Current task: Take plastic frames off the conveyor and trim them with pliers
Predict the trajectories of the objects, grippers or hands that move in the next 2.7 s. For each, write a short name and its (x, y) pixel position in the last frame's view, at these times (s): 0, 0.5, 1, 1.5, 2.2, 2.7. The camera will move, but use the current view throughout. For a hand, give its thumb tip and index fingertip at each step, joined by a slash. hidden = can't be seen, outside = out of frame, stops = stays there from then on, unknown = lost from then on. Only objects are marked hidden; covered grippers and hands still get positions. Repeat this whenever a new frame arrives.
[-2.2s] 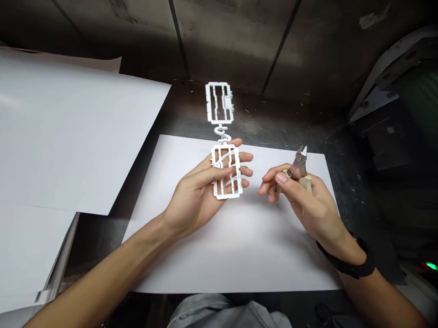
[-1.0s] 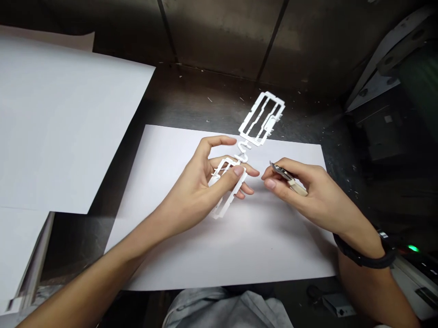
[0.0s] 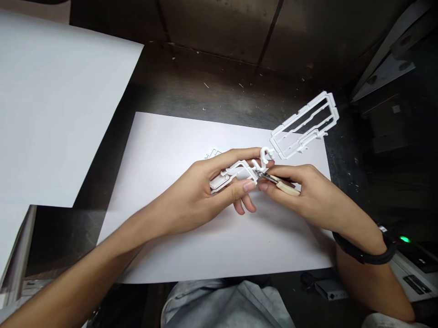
cutting pliers with cream handles: (275, 180) (273, 185) (269, 189) (266, 189) (323, 133) (311, 142)
white plastic frame: (233, 178) (232, 181) (231, 183) (230, 184) (228, 180) (198, 153)
white plastic frame with curly sprue: (305, 126) (299, 135) (297, 143) (294, 143) (292, 145) (280, 145)
left hand: (262, 186)/(273, 153) (259, 180)/(271, 164) (260, 188)/(274, 168) (262, 195)/(275, 171) (260, 186)/(271, 173) (136, 73)/(203, 86)
right hand: (261, 186)/(262, 194) (255, 190)/(262, 207) (255, 195)/(260, 212) (255, 193)/(274, 209) (299, 136)/(291, 135) (293, 143)/(296, 159)

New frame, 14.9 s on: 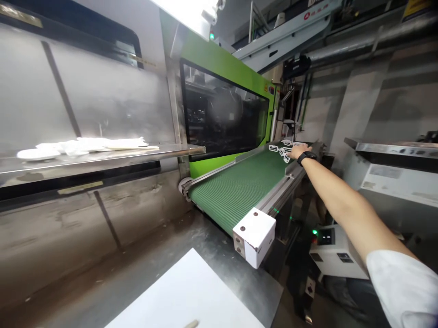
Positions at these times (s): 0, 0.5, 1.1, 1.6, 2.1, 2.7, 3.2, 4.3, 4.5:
cutting pliers with cream handles: (192, 324) (192, 324) (192, 324) outside (192, 324) (183, 267) (183, 266) (199, 254) (200, 252)
white plastic frame: (274, 149) (269, 151) outside outside outside outside outside outside outside
white plastic frame with curly sprue: (287, 155) (285, 149) outside outside outside outside outside (130, 319) (141, 308)
right hand: (284, 152)/(290, 149) (279, 134)/(283, 135) outside outside outside outside outside (146, 288)/(144, 307) (149, 284)/(152, 298)

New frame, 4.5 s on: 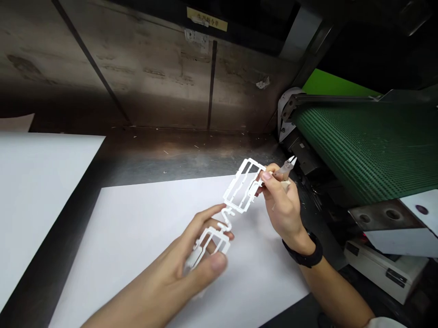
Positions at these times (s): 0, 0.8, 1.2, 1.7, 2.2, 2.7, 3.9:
cutting pliers with cream handles: (283, 173) (273, 177) (268, 180) (262, 182) (262, 180) (239, 210) (242, 226)
white plastic frame: (207, 255) (160, 235) (164, 237) (176, 247) (180, 237) (185, 231) (195, 238)
white plastic frame with curly sprue: (245, 185) (164, 153) (168, 156) (190, 158) (183, 160) (196, 161) (231, 191)
right hand: (262, 173)/(261, 186) (250, 183)/(250, 194) (246, 187)/(247, 198) (244, 188)/(243, 200) (239, 191)/(237, 195) (224, 224)/(224, 225) (221, 242)/(234, 255)

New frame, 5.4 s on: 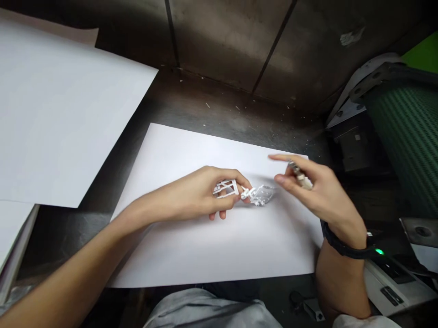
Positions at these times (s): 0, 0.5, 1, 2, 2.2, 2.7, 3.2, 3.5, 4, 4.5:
cutting pliers with cream handles: (299, 175) (301, 158) (295, 159) (284, 164) (287, 166) (267, 187) (266, 195) (265, 196) (264, 200) (267, 196)
white plastic frame: (225, 190) (213, 163) (214, 163) stops
white plastic frame with curly sprue: (262, 195) (270, 178) (260, 182) (240, 185) (237, 176) (236, 179) (235, 186) (234, 187) (235, 188) (231, 184)
left hand: (249, 196)/(252, 193) (230, 156)/(230, 149) (258, 173)/(257, 155) (258, 172)/(255, 151) (255, 170)/(255, 147) (257, 187)/(265, 161) (257, 198)/(267, 169) (257, 199)/(267, 175) (259, 200)/(267, 179) (259, 194)/(264, 174)
right hand: (278, 178)/(275, 167) (279, 161)/(279, 173) (271, 165)/(271, 182) (267, 165)/(258, 178) (269, 170)/(269, 184) (261, 189)/(266, 199) (254, 197)/(258, 209) (250, 197)/(257, 212) (249, 202)/(260, 217) (255, 200)/(280, 211)

